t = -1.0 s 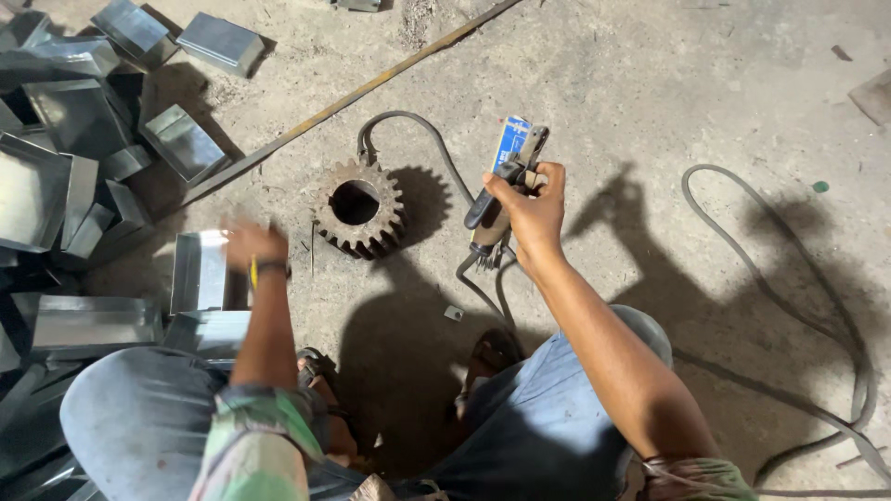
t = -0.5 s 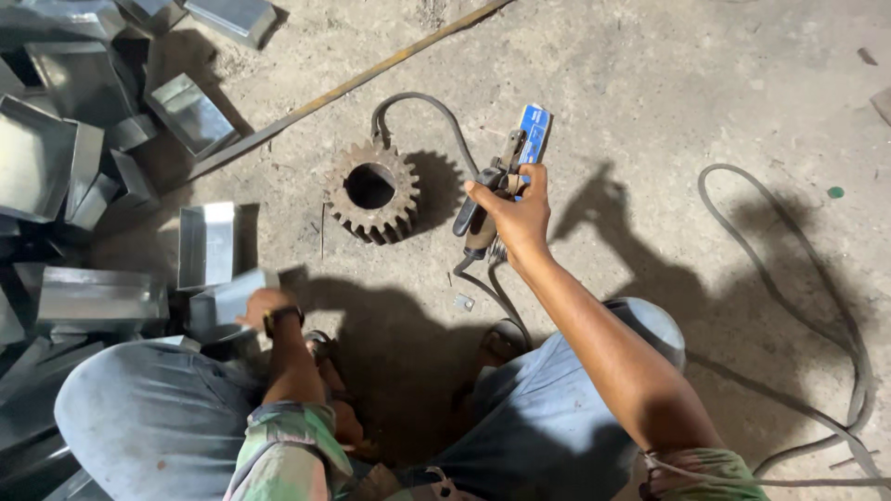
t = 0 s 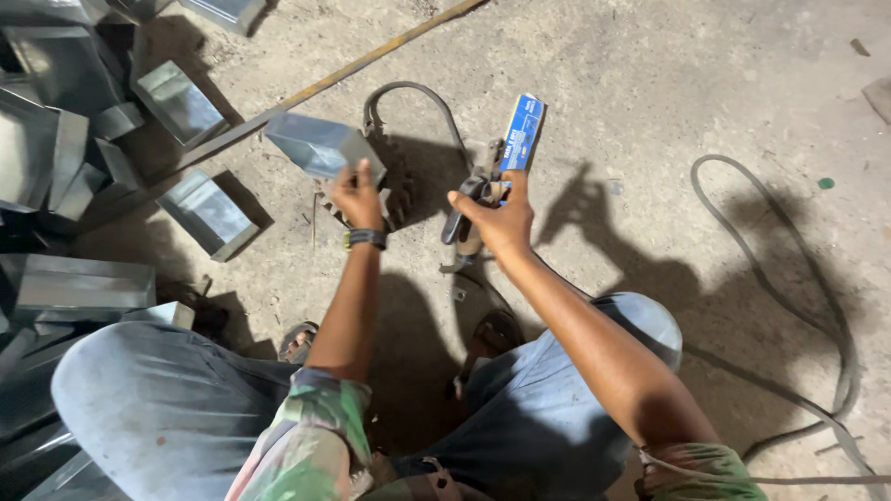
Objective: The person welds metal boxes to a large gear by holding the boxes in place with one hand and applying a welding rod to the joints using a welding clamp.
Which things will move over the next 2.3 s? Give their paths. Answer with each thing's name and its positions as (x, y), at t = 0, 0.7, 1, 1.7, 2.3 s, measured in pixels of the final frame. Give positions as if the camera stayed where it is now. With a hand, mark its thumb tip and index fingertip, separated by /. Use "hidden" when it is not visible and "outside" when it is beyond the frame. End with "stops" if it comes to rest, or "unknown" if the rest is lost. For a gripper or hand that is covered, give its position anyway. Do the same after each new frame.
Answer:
welding clamp with rod and cable: (476, 206) (457, 218) (451, 217) (451, 218) (475, 209)
open sheet-metal box: (323, 147) (372, 160) stops
left hand: (363, 165)/(354, 164) (329, 197)/(319, 185) (266, 194)/(248, 192) (268, 191)/(243, 185) (350, 187)/(358, 158)
right hand: (453, 196)/(492, 179) (431, 224)/(467, 197) (428, 226)/(458, 197) (427, 230)/(460, 197) (461, 198)/(494, 185)

